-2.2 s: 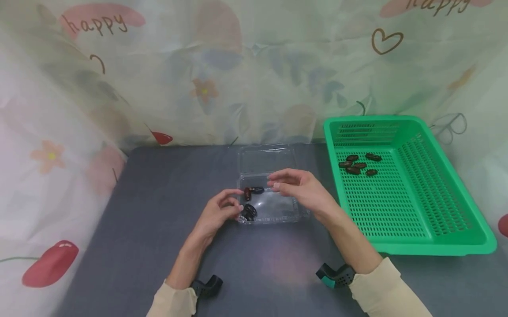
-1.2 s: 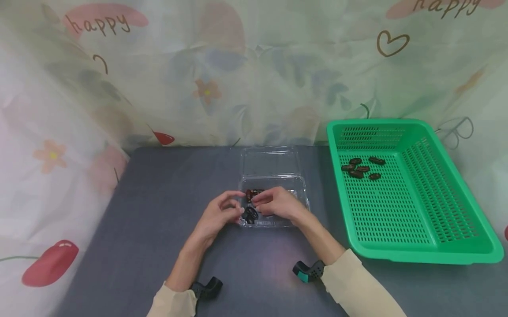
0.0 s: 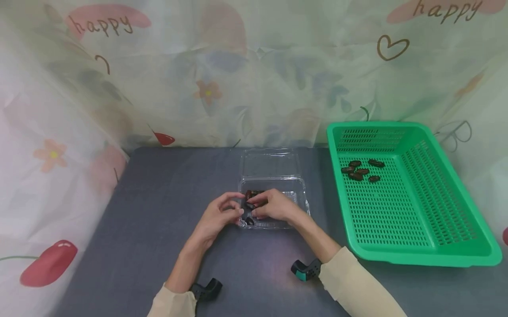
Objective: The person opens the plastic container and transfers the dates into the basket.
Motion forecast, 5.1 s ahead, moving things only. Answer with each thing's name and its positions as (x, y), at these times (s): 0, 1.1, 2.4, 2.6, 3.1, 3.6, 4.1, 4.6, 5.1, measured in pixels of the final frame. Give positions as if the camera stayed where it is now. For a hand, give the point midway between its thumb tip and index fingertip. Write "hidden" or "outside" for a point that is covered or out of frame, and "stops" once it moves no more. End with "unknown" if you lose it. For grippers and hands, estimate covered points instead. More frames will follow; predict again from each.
dark date: (249, 206) (278, 187) (357, 192) (358, 195) (356, 205) (355, 208) stops
right hand: (250, 205) (281, 186) (358, 190) (357, 193) (355, 202) (354, 206) (355, 200) (355, 187) (318, 188)

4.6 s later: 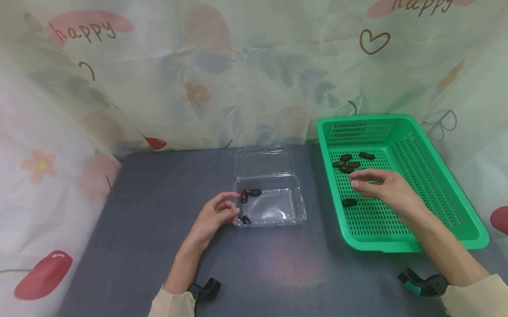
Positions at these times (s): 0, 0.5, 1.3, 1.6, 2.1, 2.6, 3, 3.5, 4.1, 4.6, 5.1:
small dark date: (246, 220) (246, 220) (246, 220) (246, 220) (245, 220) (244, 220) (246, 207) (264, 193) (314, 149) (336, 144) (340, 168)
right hand: (346, 180) (310, 183) (254, 203) (249, 209) (246, 217) (245, 219) (246, 206) (264, 192) (312, 152) (334, 144) (340, 166)

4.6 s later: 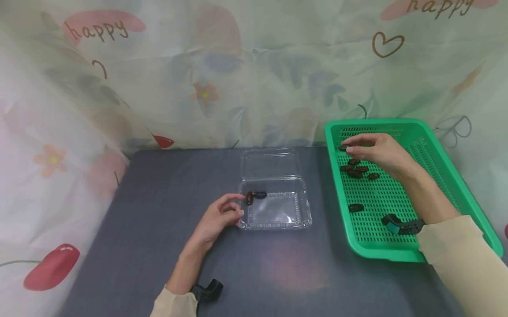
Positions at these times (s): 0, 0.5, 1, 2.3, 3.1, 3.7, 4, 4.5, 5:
small dark date: (344, 148) (347, 172) (347, 177) (346, 185) stops
right hand: (342, 148) (348, 170) (347, 175) (347, 158) (302, 166) (264, 184) (261, 189) (260, 197) (254, 200)

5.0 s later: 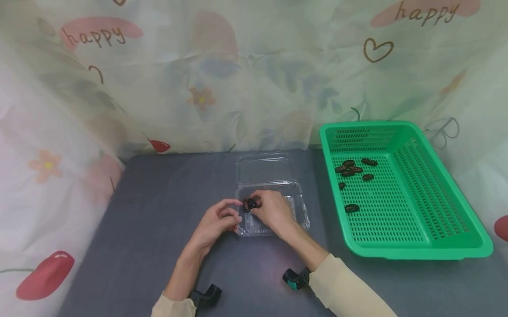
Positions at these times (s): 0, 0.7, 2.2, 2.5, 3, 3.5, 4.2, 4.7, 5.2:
dark date: (255, 203) (253, 202) (347, 179) (358, 180) (358, 185) (359, 191) stops
right hand: (252, 203) (252, 202) (346, 179) (358, 180) (357, 183) (360, 189) (362, 181) (358, 180) (332, 186)

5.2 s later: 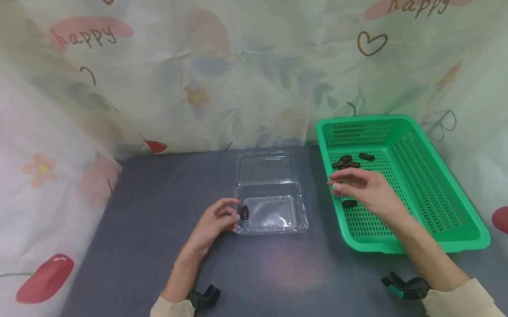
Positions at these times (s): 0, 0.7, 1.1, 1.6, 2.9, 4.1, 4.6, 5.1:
reddish-brown date: (245, 212) (245, 212) (245, 212) (244, 212) (262, 198) (350, 182) (380, 177) (384, 178)
right hand: (329, 182) (264, 195) (250, 203) (246, 210) (260, 198) (344, 183) (372, 177) (376, 177)

